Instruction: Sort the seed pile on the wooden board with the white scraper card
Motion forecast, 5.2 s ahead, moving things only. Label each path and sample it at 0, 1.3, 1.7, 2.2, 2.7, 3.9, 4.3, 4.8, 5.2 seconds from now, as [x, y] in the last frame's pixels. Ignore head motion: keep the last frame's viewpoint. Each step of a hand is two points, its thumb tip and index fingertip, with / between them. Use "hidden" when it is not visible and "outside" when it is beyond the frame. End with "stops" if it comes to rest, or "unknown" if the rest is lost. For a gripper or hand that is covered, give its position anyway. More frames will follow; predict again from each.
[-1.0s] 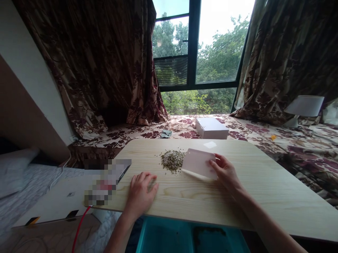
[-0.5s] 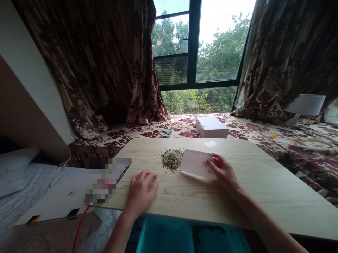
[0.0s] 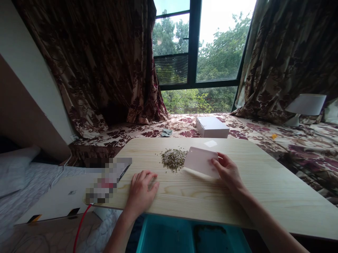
right hand: [211, 156]/[212, 153] [211, 155]/[211, 152] [210, 156]/[211, 152] [211, 157]/[211, 152] [207, 157]/[208, 153] stops

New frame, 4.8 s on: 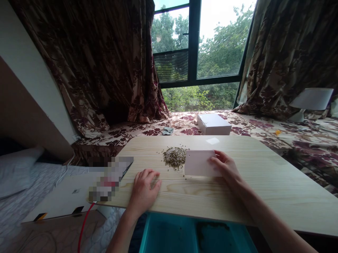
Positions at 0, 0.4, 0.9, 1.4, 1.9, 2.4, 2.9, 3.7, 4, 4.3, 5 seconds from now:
white scraper card: [202, 163] [201, 164] [198, 163] [201, 163] [191, 165] [195, 186] [200, 161] stops
right hand: [210, 157]/[209, 151] [210, 157]/[209, 152] [206, 156]/[206, 152] [210, 157]/[209, 151] [198, 157]/[197, 153] [200, 169]/[197, 167] [210, 154]/[209, 150] [210, 156]/[210, 151] stops

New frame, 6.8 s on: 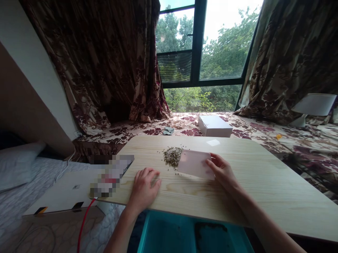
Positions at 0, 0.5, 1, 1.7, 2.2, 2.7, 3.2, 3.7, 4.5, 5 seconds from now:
white scraper card: [196, 164] [196, 165] [194, 167] [194, 165] [194, 164] [198, 160] [194, 165] [215, 176] [201, 180] [196, 172]
right hand: [206, 158]/[205, 154] [205, 159]/[205, 155] [204, 160]/[203, 155] [203, 160]/[202, 154] [203, 159]/[203, 153] [206, 154]/[207, 151] [200, 157]/[200, 155] [226, 173]/[229, 169] [211, 176]/[212, 170] [204, 165]/[205, 162]

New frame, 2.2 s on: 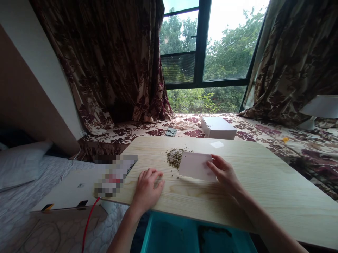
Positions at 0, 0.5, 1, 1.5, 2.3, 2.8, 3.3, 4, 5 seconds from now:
white scraper card: [197, 166] [202, 163] [197, 167] [219, 179] [205, 183] [199, 174] [193, 167] [192, 172] [186, 166]
right hand: [207, 161]/[207, 156] [210, 157]/[211, 153] [204, 159]/[203, 157] [230, 176]/[234, 172] [215, 179]/[216, 172] [208, 168]/[209, 164] [202, 162]/[204, 158] [200, 166]/[200, 162] [197, 163]/[196, 159]

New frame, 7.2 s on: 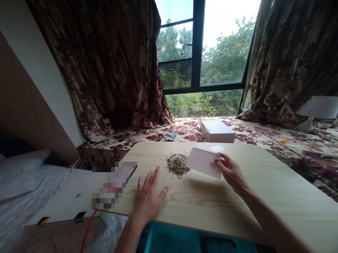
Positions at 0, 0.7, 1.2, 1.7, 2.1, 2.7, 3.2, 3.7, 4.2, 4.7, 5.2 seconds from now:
white scraper card: [204, 162] [197, 168] [199, 169] [201, 168] [200, 168] [199, 170] [200, 170] [202, 171] [199, 172] stops
left hand: [164, 187]/[159, 167] [164, 189]/[166, 182] [164, 189]/[166, 182] [164, 190]/[167, 185] [163, 189]/[165, 179] [164, 190]/[165, 182] [163, 189]/[165, 182] [163, 189]/[165, 182] [163, 189]/[165, 182] [163, 190]/[165, 182] [160, 185]/[151, 166]
right hand: [215, 158]/[214, 154] [206, 163]/[205, 158] [208, 163]/[207, 157] [210, 164]/[208, 156] [210, 164]/[209, 156] [209, 165]/[207, 157] [211, 165]/[208, 157] [212, 165]/[209, 157] [209, 166]/[206, 158] stops

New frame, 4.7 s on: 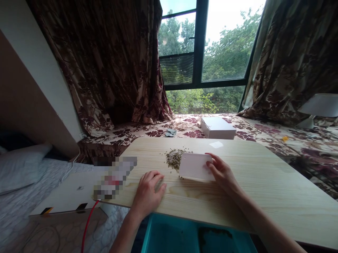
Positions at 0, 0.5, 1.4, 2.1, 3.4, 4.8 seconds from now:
white scraper card: [196, 167] [197, 166] [198, 166] [196, 167] [198, 168] [191, 180]
left hand: [163, 184]/[165, 176] [160, 179]/[151, 160] [161, 181]/[160, 166] [162, 182]/[162, 170] [161, 181]/[162, 173] [161, 181]/[162, 175]
right hand: [207, 162]/[205, 154] [207, 162]/[205, 154] [208, 161]/[206, 153] [207, 161]/[204, 154] [207, 162]/[205, 156] [195, 167]/[191, 164]

